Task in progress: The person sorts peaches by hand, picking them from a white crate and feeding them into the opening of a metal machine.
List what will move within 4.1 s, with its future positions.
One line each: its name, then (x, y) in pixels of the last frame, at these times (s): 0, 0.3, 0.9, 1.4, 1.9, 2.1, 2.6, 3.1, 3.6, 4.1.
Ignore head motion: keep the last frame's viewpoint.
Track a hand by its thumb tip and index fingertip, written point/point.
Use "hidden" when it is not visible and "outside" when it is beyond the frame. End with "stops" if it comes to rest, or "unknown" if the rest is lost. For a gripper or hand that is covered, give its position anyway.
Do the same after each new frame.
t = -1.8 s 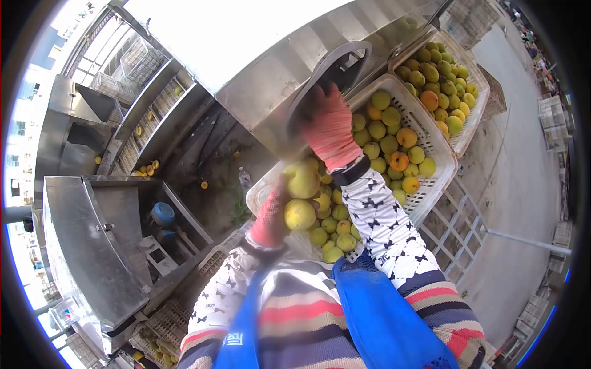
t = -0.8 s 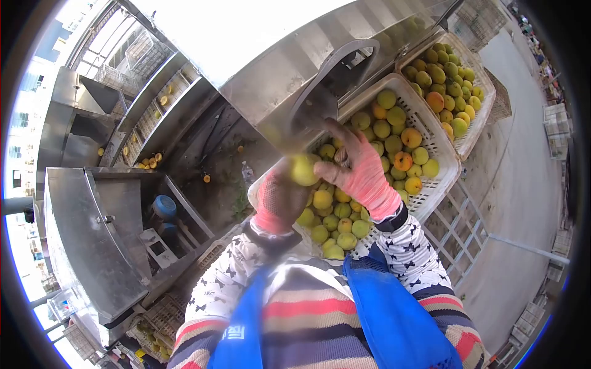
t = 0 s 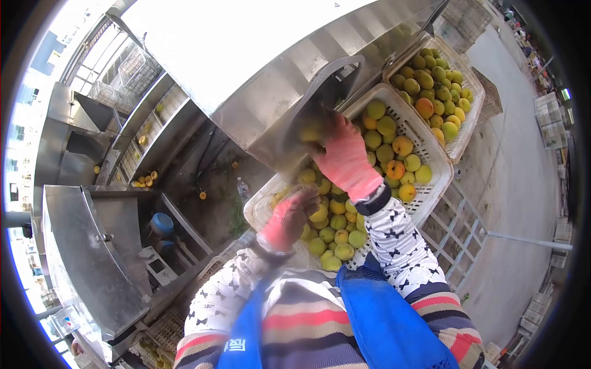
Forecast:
yellow-green peach: (387, 125) (387, 125) (387, 134) (312, 133) hidden hidden hidden hidden hidden hidden
green peach: (375, 109) (375, 109) (375, 109) (375, 109) (373, 111) (373, 120) (313, 142) hidden hidden hidden
yellow-green peach: hidden hidden hidden hidden (348, 206) (348, 188) (299, 200) (310, 189) hidden hidden
yellow-green peach: hidden hidden hidden hidden (325, 222) (330, 215) (295, 235) (295, 215) (296, 197) (318, 187)
left hand: (310, 199)/(315, 190) (343, 202)/(332, 198) (326, 218)/(324, 213) (303, 221)/(304, 212) (352, 211)/(352, 198) (342, 182)/(349, 188) (291, 206)/(303, 196) (320, 210)/(294, 169) (291, 189)/(297, 178) (309, 192)/(316, 173)
right hand: (306, 147)/(311, 109) (343, 122)/(359, 95) (383, 141)/(387, 124) (303, 148)/(323, 104) (366, 123)/(379, 108) (368, 126)/(382, 104) (304, 150)/(318, 110) (316, 184)/(321, 143) (289, 125)/(299, 96) (316, 210)/(333, 150)

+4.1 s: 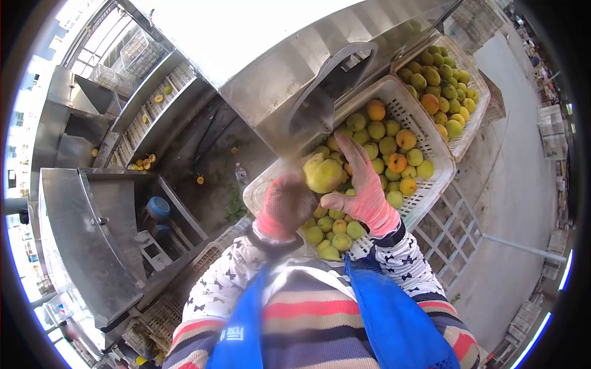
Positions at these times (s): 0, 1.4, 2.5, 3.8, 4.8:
green peach: hidden (378, 127) (321, 113) hidden hidden
left hand: (313, 178)/(321, 159) (325, 185)/(318, 157) (328, 175)/(323, 150) (339, 163)/(349, 158) (312, 165)/(315, 145)
right hand: (321, 196)/(341, 136) (370, 138)/(377, 123) (307, 124)/(325, 88) (364, 191)/(366, 141) (317, 173)/(334, 125)

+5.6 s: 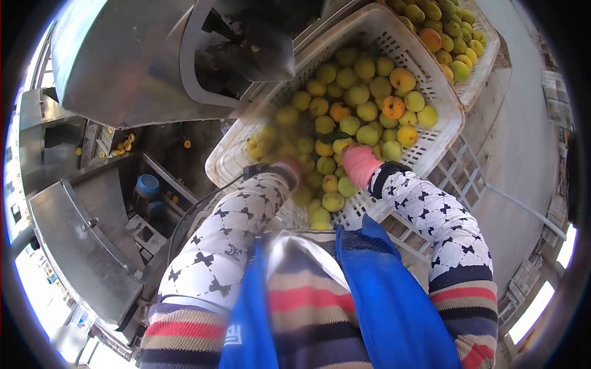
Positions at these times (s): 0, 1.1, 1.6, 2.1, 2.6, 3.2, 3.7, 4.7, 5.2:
yellow-green peach: (344, 148) (317, 156) (261, 71) hidden hidden hidden hidden hidden hidden
green peach: hidden (297, 207) (279, 158) (287, 145) hidden hidden hidden hidden hidden
green peach with leaf: hidden hidden hidden hidden hidden hidden (343, 92) (242, 41) hidden
yellow-green peach: hidden hidden hidden hidden hidden hidden hidden (269, 141) (270, 76)
pale yellow peach: hidden hidden hidden hidden hidden hidden hidden (283, 183) (298, 158)
left hand: (285, 189)/(283, 180) (298, 185)/(307, 144) (272, 161)/(276, 136) (287, 147)/(278, 125) (249, 180)/(255, 169) (285, 149)/(271, 138) (307, 195)/(304, 190) (245, 154)/(275, 134) (272, 136)/(281, 111)
right hand: (350, 168)/(353, 156) (341, 204)/(303, 114) (253, 97)/(260, 35) (291, 189)/(265, 114) (221, 53)/(241, 14) (343, 155)/(335, 141) (358, 118)/(336, 62) (232, 57)/(246, 17) (267, 99)/(264, 42)

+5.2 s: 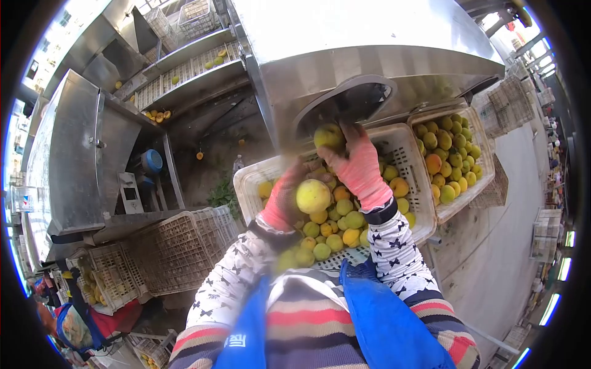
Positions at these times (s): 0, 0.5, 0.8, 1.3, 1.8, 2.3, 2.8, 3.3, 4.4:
pale yellow peach: (313, 196) (317, 178) (323, 130) hidden hidden hidden hidden hidden hidden
pale green peach: hidden hidden hidden hidden hidden (358, 187) (380, 177) (327, 131) hidden
yellow-green peach: hidden hidden hidden hidden hidden hidden hidden (316, 190) (318, 115)
yellow-green peach: hidden hidden hidden hidden hidden hidden (345, 215) (298, 214) (287, 202)
left hand: (307, 173)/(317, 164) (301, 156)/(317, 155) (291, 165)/(311, 176) (319, 194)/(319, 192) (333, 190)/(321, 184) (339, 180)/(336, 180) (363, 196)/(363, 203) (278, 177)/(312, 178) (275, 176)/(287, 167)
right hand: (321, 150)/(336, 119) (311, 196)/(310, 149) (309, 141)/(335, 109) (366, 149)/(374, 137) (351, 192)/(363, 190) (355, 196)/(362, 187) (385, 191)/(381, 161) (320, 140)/(335, 112) (310, 120)/(330, 101)

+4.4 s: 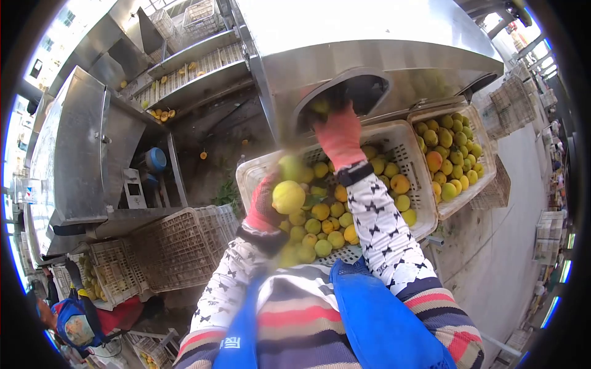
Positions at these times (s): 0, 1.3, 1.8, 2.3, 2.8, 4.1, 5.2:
yellow-green peach: (288, 196) (307, 164) (325, 125) (341, 133) hidden hidden hidden
yellow-green peach: hidden hidden hidden hidden hidden (332, 169) (312, 169)
pale yellow peach: hidden hidden hidden hidden hidden (319, 192) (314, 210)
left hand: (276, 167)/(288, 160) (308, 156)/(313, 146) (295, 165)/(310, 171) (341, 177)/(335, 157) (330, 193)/(327, 174) (332, 173)/(329, 169) (295, 167)/(320, 170)
right hand: (311, 114)/(330, 95) (315, 173)/(324, 126) (313, 130)/(333, 107) (390, 168)/(396, 158) (372, 190)/(380, 183) (365, 116)/(376, 101) (342, 151)/(362, 110)

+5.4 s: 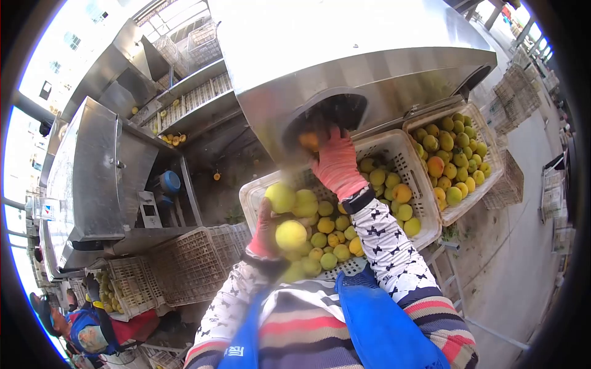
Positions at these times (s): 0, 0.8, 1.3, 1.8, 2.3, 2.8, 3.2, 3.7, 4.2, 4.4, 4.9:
white plastic crate: (342, 207) (342, 207) (342, 207) (342, 207) (342, 207) (342, 213) (343, 212) (316, 221) (289, 217) (282, 219) (273, 235)
green peach: (304, 203) (314, 170) hidden hidden hidden hidden hidden hidden hidden hidden hidden
yellow-green peach: (280, 197) (276, 178) (294, 185) hidden hidden hidden hidden hidden hidden hidden hidden
pale yellow peach: (291, 235) (279, 224) (282, 221) (288, 193) (318, 149) hidden hidden hidden hidden hidden hidden
ripe orange peach: (402, 194) (402, 194) (402, 194) (402, 194) (402, 194) (399, 193) (397, 193) (351, 195) (272, 257) (269, 265) (299, 226)
left hand: (260, 197)/(296, 194) (254, 181)/(287, 178) (296, 203)/(290, 168) (286, 187)/(292, 176) (276, 175)/(281, 174) (268, 185)/(261, 178) (271, 183)/(263, 176) (276, 212)/(268, 195) (269, 238)/(276, 236) (275, 252)/(277, 244) (255, 254)/(271, 245)
right hand: (306, 148)/(317, 118) (303, 187)/(328, 148) (292, 201)/(302, 156) (295, 137)/(320, 107) (308, 155)/(327, 135) (388, 173)/(398, 164) (388, 198)/(409, 193) (348, 205)/(356, 198) (266, 273)/(266, 259) (259, 287)/(257, 274) (320, 241)/(319, 229)

